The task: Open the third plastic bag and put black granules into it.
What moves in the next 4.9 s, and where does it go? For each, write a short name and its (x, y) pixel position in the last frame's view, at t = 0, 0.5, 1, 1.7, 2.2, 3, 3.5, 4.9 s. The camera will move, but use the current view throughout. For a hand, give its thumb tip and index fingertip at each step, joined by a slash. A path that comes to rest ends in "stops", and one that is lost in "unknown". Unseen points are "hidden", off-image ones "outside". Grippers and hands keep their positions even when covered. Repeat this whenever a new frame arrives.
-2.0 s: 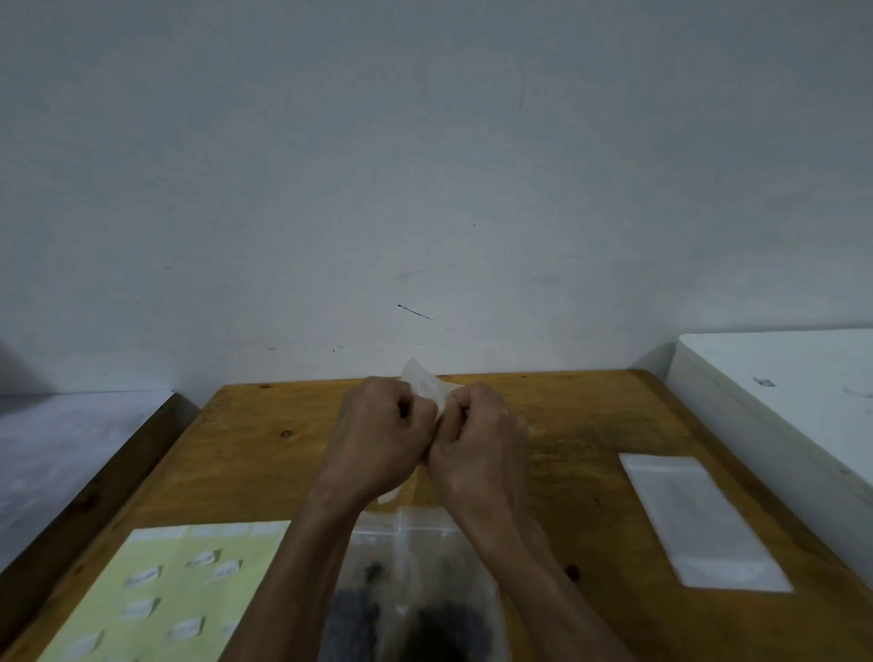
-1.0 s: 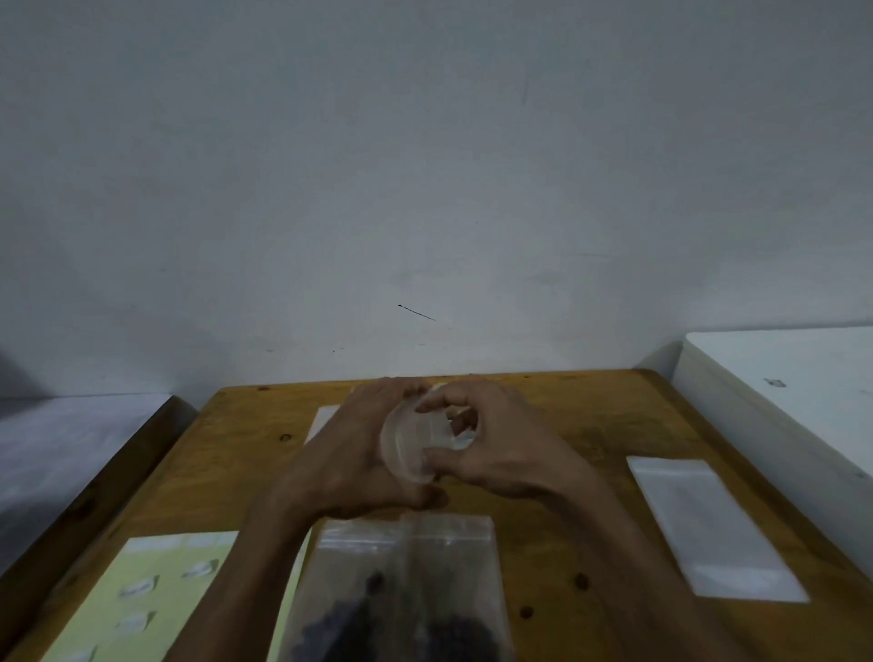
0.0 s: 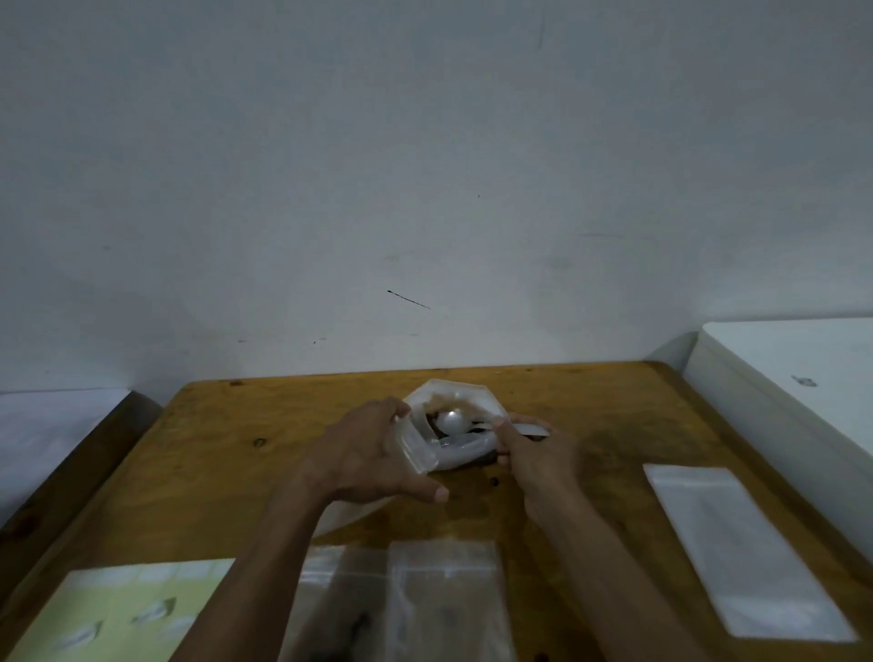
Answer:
clear zip bag: (406, 453) (405, 461) (422, 463) (413, 450) (407, 440) (406, 441) (397, 434) (385, 433)
metal spoon: (480, 426) (474, 398) (496, 419) (512, 412) (490, 399) (498, 413) (497, 405) (445, 396)
left hand: (446, 492)/(410, 400) (449, 497)/(406, 421) (465, 510)/(420, 422) (464, 487)/(414, 407) (458, 467)/(406, 397) (460, 473)/(405, 398) (447, 454)/(395, 392) (446, 437)/(390, 381)
right hand: (495, 420)/(504, 419) (483, 381)/(482, 382) (508, 410)/(500, 413) (544, 400)/(534, 406) (526, 387)/(508, 411) (531, 403)/(521, 412) (511, 393)/(498, 394) (470, 386)/(458, 380)

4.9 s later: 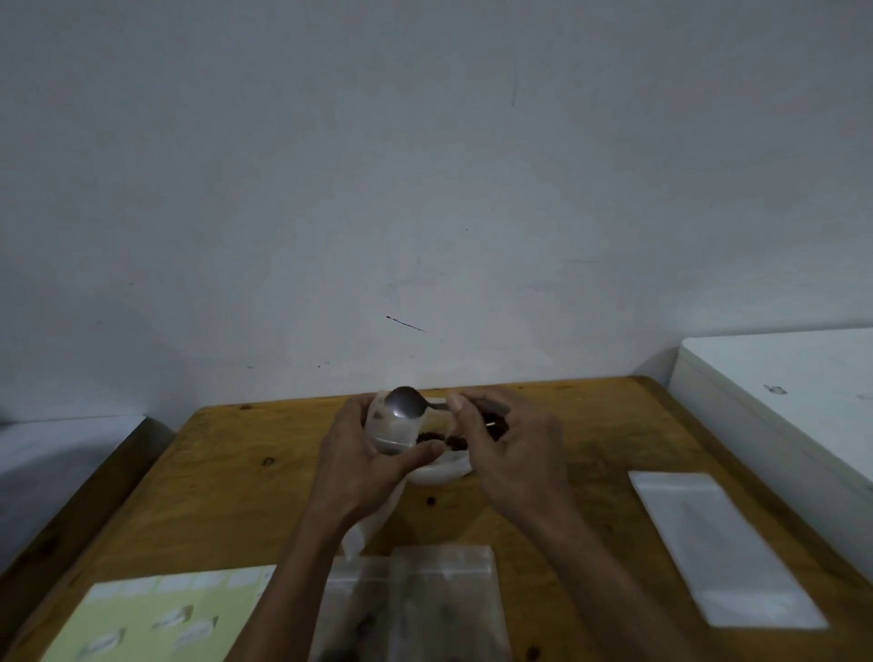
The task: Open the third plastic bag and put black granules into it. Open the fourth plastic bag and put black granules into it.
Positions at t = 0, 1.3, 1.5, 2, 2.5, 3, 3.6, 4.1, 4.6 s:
clear zip bag: (385, 444) (380, 477) (382, 460) (364, 478) (375, 487) (363, 531) outside outside (369, 615)
metal spoon: (436, 407) hidden hidden hidden hidden hidden (481, 452) stops
left hand: (440, 445)/(389, 397) (404, 451)/(356, 393) (351, 415)/(344, 417) (349, 417)/(359, 410) (360, 431)/(367, 423) (332, 446)/(343, 459) (302, 548)/(294, 561) (324, 549)/(294, 524) (545, 491)/(539, 487)
right hand: (458, 396)/(448, 392) (413, 410)/(416, 430) (427, 389)/(428, 403) (378, 414)/(384, 401) (388, 427)/(385, 427) (407, 434)/(396, 447) (375, 550)/(394, 559) (364, 565)/(390, 517) (594, 493)/(607, 466)

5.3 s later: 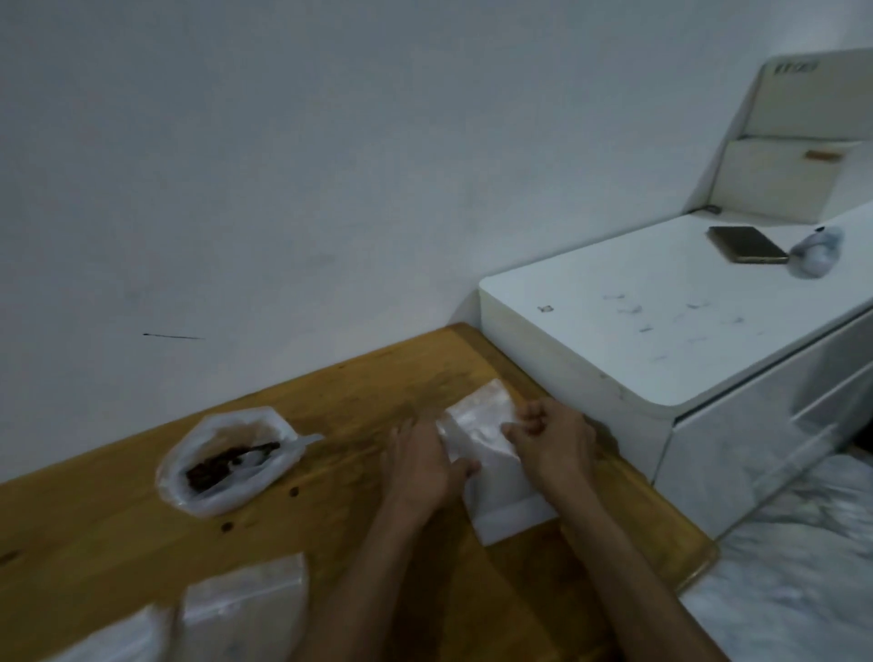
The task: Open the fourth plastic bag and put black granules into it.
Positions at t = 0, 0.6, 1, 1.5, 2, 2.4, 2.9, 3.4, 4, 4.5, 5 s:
clear zip bag: (494, 457) (384, 493) (83, 526) outside (2, 534) (5, 533) outside (31, 588) (93, 559) (110, 539) (84, 529)
left hand: (480, 456)/(437, 411) (342, 414)/(355, 421) (68, 454)/(107, 485) outside/(8, 541) outside/(47, 552) (28, 518)/(46, 553) (10, 567)/outside (101, 657)/(53, 501) (147, 627)/(103, 452) (163, 600)/(120, 447) (144, 584)/(95, 463)
right hand: (504, 425)/(515, 418) (407, 414)/(403, 400) (102, 521)/(114, 485) (15, 522)/outside (69, 499)/(72, 528) (45, 533)/(54, 501) (94, 525)/(27, 499) (66, 598)/(54, 499) (143, 525)/(104, 501) (173, 507)/(133, 471) (162, 466)/(156, 455)

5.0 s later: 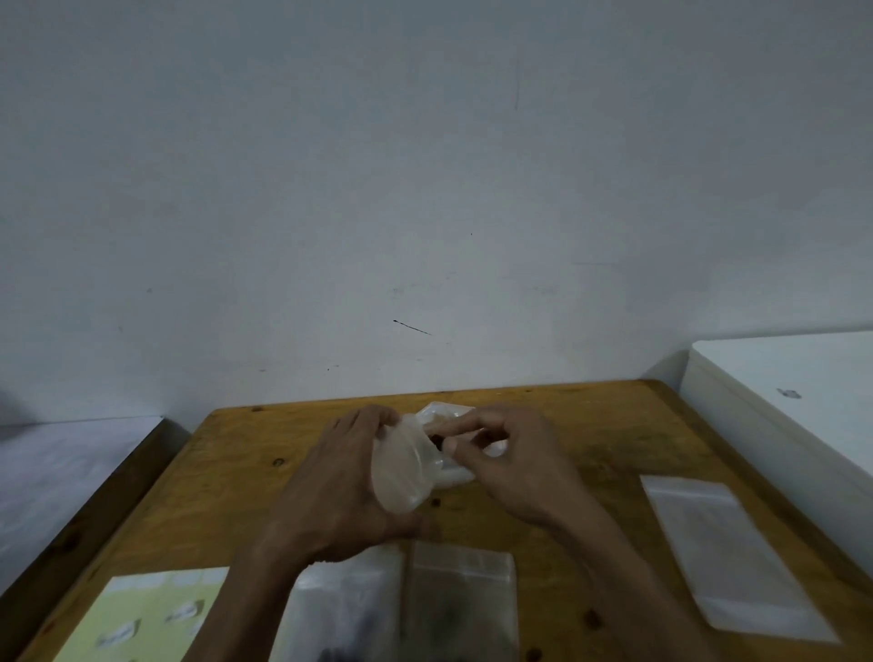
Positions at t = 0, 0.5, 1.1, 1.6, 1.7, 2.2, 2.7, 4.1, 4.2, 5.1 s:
clear zip bag: (401, 465) (389, 467) (414, 469) (406, 476) (406, 476) (419, 481) (426, 481) (417, 463) (416, 462) (409, 463)
metal spoon: hidden (485, 449) (479, 434) (462, 407) (460, 404) (477, 432) (484, 463) (472, 461) (471, 466) (484, 427)
white plastic bag of black granules: (450, 437) (450, 437) (450, 437) (418, 426) (416, 424) (436, 434) (449, 445) stops
left hand: (430, 528)/(404, 417) (417, 521)/(395, 418) (441, 517)/(414, 428) (435, 517)/(400, 440) (435, 517)/(400, 440) (444, 525)/(411, 443) (451, 529)/(418, 439) (450, 503)/(420, 435) stops
right hand: (449, 436)/(443, 425) (499, 443)/(501, 445) (507, 420)/(501, 421) (483, 404)/(474, 395) (479, 404)/(470, 396) (484, 455)/(478, 439) (516, 458)/(506, 453) (497, 459)/(480, 465) (491, 461)/(479, 463) (519, 411)/(508, 421)

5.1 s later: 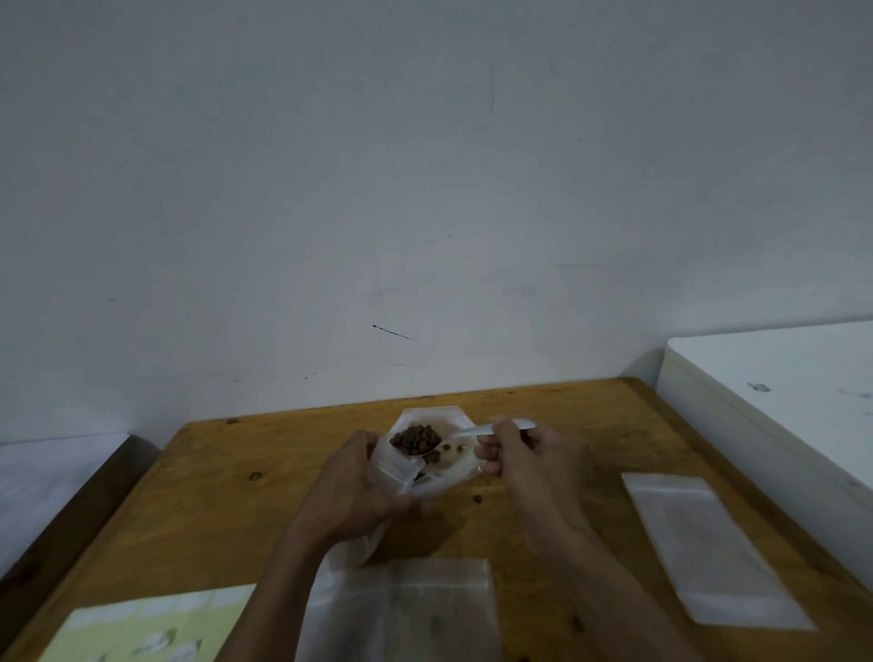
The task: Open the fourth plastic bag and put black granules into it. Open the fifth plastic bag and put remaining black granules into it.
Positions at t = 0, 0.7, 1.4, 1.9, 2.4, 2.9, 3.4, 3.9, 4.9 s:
clear zip bag: (390, 472) (374, 468) (368, 465) (322, 481) (326, 463) (356, 492) (383, 552) (402, 570) outside
metal spoon: (465, 433) (453, 460) (450, 426) (464, 441) hidden hidden hidden hidden (461, 466)
left hand: (434, 506)/(394, 441) (412, 500)/(377, 435) (410, 492)/(368, 431) (379, 462)/(309, 408) (392, 465)/(310, 395) (310, 426)/(312, 430) (363, 470)/(372, 467) (378, 486)/(390, 494) (406, 561)/(371, 515)
right hand: (500, 416)/(489, 426) (478, 459)/(461, 467) (484, 413)/(472, 420) (484, 432)/(475, 434) (350, 439)/(361, 423) (416, 402)/(408, 402) (400, 481)/(398, 463) (437, 483)/(428, 486) (450, 581)/(474, 561)

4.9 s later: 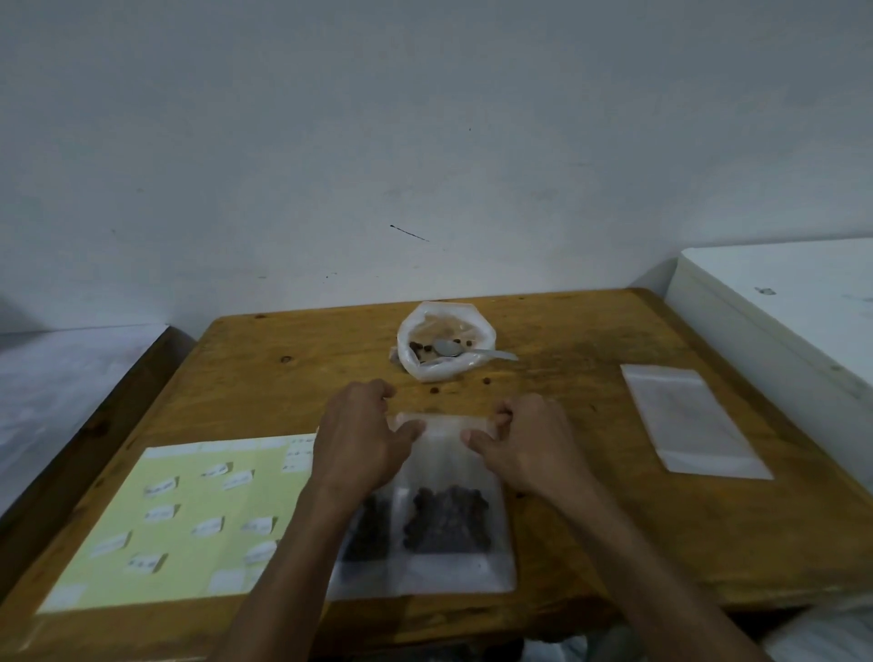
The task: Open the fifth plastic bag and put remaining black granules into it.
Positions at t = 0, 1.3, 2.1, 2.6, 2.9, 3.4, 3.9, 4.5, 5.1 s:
clear zip bag: (449, 498) (452, 470) stops
clear zip bag: (692, 420) (693, 389) (415, 310) (409, 316) (414, 300) (422, 320) (416, 315) (417, 344) (410, 356)
left hand: (424, 415)/(394, 381) (657, 363)/(617, 342) (411, 270)/(415, 309) (398, 297)/(415, 316) (416, 304)/(419, 328) (400, 319)/(378, 341) (463, 396)/(437, 271) (443, 398)/(418, 301) (429, 399)/(411, 324)
right hand: (462, 431)/(483, 419) (689, 360)/(709, 347) (407, 323)/(418, 314) (416, 315)/(402, 307) (434, 307)/(433, 324) (445, 329)/(451, 307) (430, 326)/(417, 292) (440, 332)/(440, 319) (488, 340)/(491, 340)

